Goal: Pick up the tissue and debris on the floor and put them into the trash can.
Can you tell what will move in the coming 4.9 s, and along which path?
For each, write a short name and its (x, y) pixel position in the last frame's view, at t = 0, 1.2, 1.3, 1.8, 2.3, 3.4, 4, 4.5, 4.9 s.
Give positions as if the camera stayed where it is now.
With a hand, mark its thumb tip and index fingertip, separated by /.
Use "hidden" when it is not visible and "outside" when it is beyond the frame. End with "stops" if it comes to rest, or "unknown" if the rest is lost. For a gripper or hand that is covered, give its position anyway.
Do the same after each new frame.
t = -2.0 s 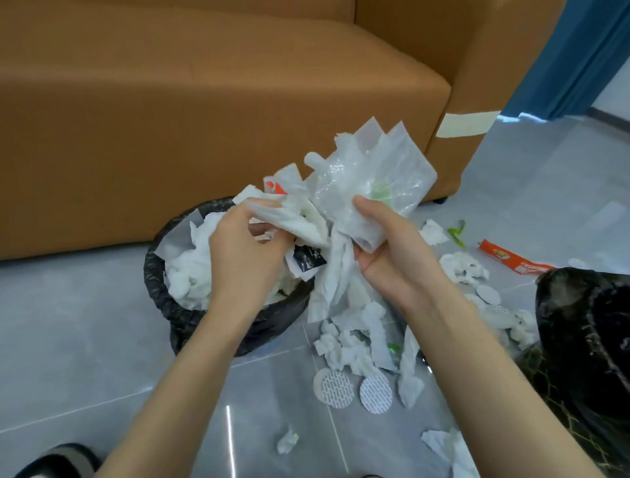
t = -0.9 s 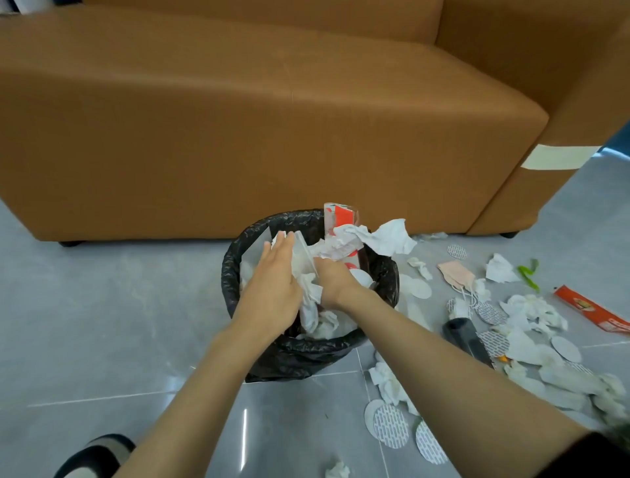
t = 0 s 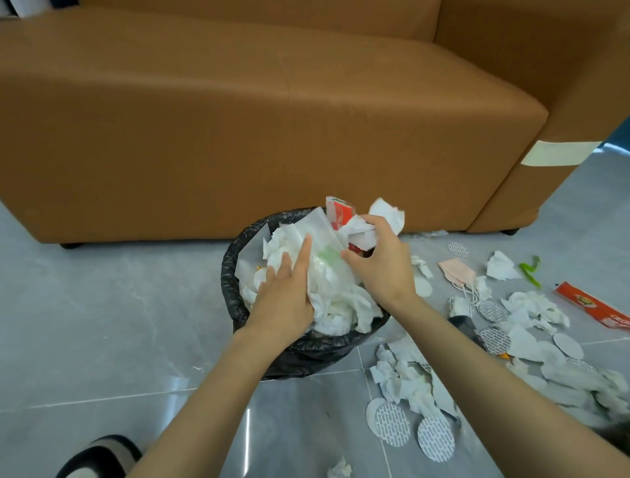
bunch of tissues and plastic wrappers: (330, 266) (296, 291) (297, 293) (317, 263) stops
bunch of tissues with a round seal: (411, 386) (411, 386) (411, 386) (411, 386) (411, 386) (412, 390) (428, 395) (493, 345) (418, 246)
left hand: (298, 298)/(308, 230) (267, 292)/(272, 289) (264, 290)/(265, 255) (295, 252)/(296, 223) (349, 245)/(348, 209) (387, 411)/(403, 363) (382, 410)/(389, 402) (455, 350)/(461, 343) (391, 253)/(390, 262)
right hand: (343, 247)/(357, 217) (317, 312)/(309, 293) (321, 309)/(308, 289) (329, 294)/(331, 238) (410, 294)/(406, 264) (425, 433)/(420, 407) (458, 408)/(461, 402) (505, 340)/(493, 338) (433, 239)/(411, 229)

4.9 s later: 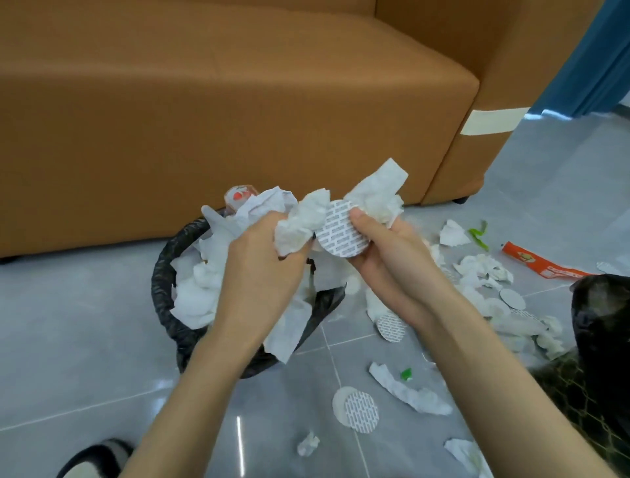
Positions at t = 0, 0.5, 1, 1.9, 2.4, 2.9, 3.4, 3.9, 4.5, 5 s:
black-lined trash can full of paper: (246, 294) (246, 294) (246, 294) (246, 294) (246, 294) (246, 294) (246, 294) (246, 294) (247, 290) (253, 238)
bunch of tissues with a round seal: (342, 219) (250, 280) (253, 302) (270, 302) (265, 304) (264, 305) (259, 308) (232, 233) stops
left hand: (311, 227)/(308, 236) (234, 284)/(217, 253) (255, 330)/(241, 267) (264, 326)/(243, 266) (264, 325)/(236, 271) (258, 308)/(241, 243) (246, 324)/(237, 273) (260, 303)/(239, 239) (272, 271)/(267, 219) (238, 240)/(243, 211)
right hand: (352, 210)/(335, 202) (253, 275)/(249, 266) (259, 312)/(258, 300) (269, 281)/(277, 255) (286, 298)/(257, 269) (289, 305)/(262, 266) (274, 310)/(249, 276) (294, 284)/(270, 261) (324, 273)/(328, 275) (271, 256)/(267, 255)

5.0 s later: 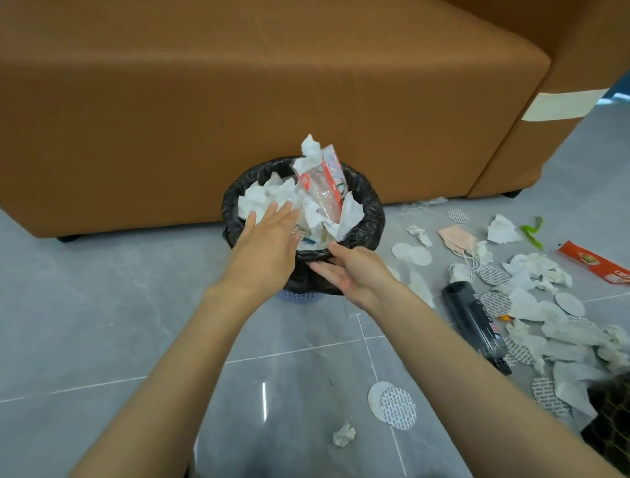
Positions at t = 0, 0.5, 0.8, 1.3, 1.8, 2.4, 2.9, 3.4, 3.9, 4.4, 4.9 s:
small crumpled tissue: (344, 435) (344, 435) (344, 435) (348, 434) (370, 384) (426, 344) (428, 335) (429, 327) (422, 260) (297, 185) hidden
round seals with a tissue strip: (393, 405) (393, 405) (391, 400) (388, 406) (444, 393) (467, 404) (490, 371) (491, 350) (487, 276) (364, 194) (328, 207)
round printed seal: hidden (432, 323) (432, 323) (432, 323) (432, 323) (432, 323) (441, 329) (436, 335) (438, 256) (318, 175) (283, 210)
left hand: (294, 229)/(298, 199) (361, 262)/(372, 233) (373, 357)/(380, 331) (348, 439)/(351, 419) (368, 381)/(375, 358) (418, 342)/(426, 308) (443, 351)/(437, 311) (436, 341)/(427, 326) (439, 260)/(428, 262) (321, 177)/(309, 176) (304, 208)/(271, 164)
right hand: (324, 246)/(320, 245) (393, 340)/(391, 330) (387, 417)/(387, 375) (383, 421)/(387, 381) (438, 392)/(449, 361) (460, 403)/(476, 401) (483, 364)/(493, 364) (480, 344)/(492, 344) (489, 271)/(483, 278) (368, 189)/(356, 193) (347, 198)/(353, 179)

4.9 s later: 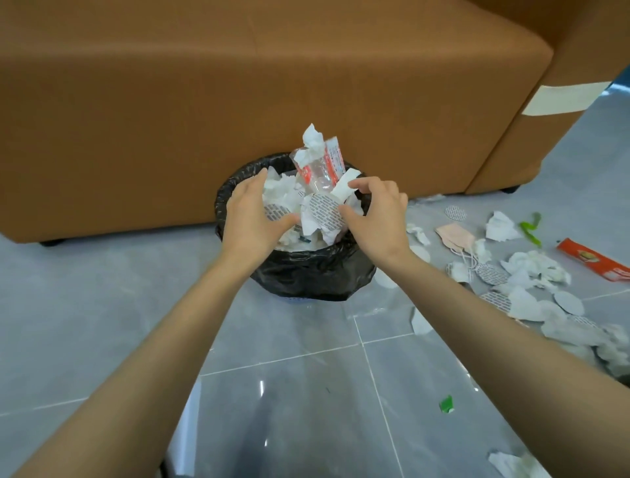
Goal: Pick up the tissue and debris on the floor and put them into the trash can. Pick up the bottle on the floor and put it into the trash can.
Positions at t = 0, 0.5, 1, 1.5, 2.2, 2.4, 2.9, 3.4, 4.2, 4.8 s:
round printed seal: (277, 215) (280, 230) stops
dark plastic bottle: hidden hidden (475, 322) (519, 320) outside outside outside outside stops
small green scrap: (447, 404) (447, 404) (447, 404) (447, 404) hidden hidden hidden hidden hidden (466, 419)
white tissue with clear plastic bag: (517, 466) (517, 466) (517, 466) (517, 466) (517, 466) (517, 466) (517, 466) (517, 466) outside (565, 454)
left hand: (299, 212)/(264, 166) (410, 226)/(423, 190) (448, 311)/(458, 282) (482, 308)/(497, 273) outside outside outside outside (471, 409)/(487, 380) (453, 414)/(458, 412)
right hand: (345, 202)/(351, 181) (439, 281)/(437, 265) (476, 363)/(492, 331) (537, 325)/(541, 318) outside outside outside outside outside/(554, 460) (569, 460)/(577, 461)

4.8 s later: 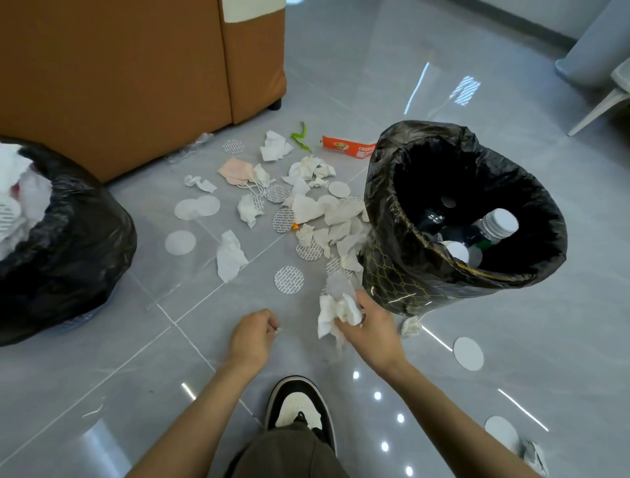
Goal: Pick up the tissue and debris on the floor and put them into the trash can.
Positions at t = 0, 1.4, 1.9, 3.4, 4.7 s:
small green scrap: (275, 329) outside hidden outside outside
white tissue with clear plastic bag: (338, 309) outside outside outside outside
round printed seal: (288, 280) (288, 280) (288, 280) (288, 280) (262, 321)
left hand: (270, 330)/(275, 325) outside outside (205, 239)/(206, 212) (202, 296)/(213, 271)
right hand: (334, 314)/(342, 309) outside outside (281, 287)/(284, 257) (263, 319)/(258, 296)

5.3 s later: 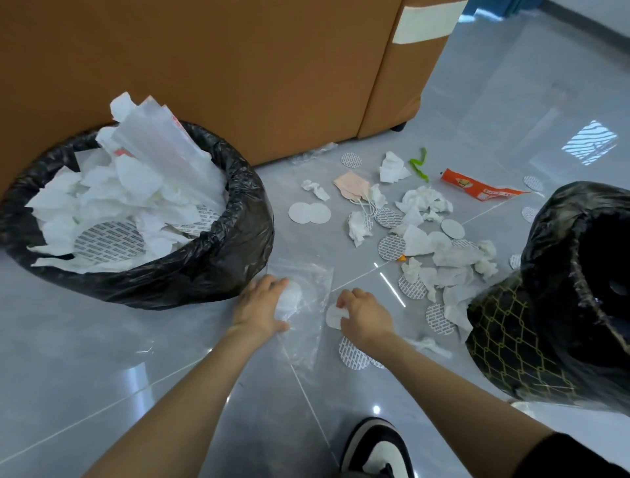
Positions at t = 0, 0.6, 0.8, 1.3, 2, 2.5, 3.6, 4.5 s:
clear plastic bag with white disc: (292, 306) (308, 311) (308, 311) (316, 306) (302, 190) (85, 159) (154, 219) (163, 222)
white tissue piece: (337, 315) (356, 339) (347, 342) (346, 348) (393, 229) (236, 140) hidden hidden
round printed seal: (354, 353) (357, 362) (350, 365) (350, 366) (344, 237) (168, 160) hidden hidden
round printed seal: (379, 361) (379, 370) (379, 374) (380, 382) stops
left hand: (288, 320)/(287, 273) (309, 311)/(291, 286) (310, 318)/(292, 287) (306, 313)/(298, 300) (322, 179)/(313, 186) (71, 172)/(46, 97) (170, 234)/(137, 193) (170, 247)/(155, 202)
right hand: (349, 316)/(341, 301) (358, 343)/(354, 321) (355, 362)/(351, 321) (358, 360)/(356, 337) (354, 246)/(360, 236) (197, 167)/(206, 143) (139, 203)/(157, 190) (200, 216)/(183, 210)

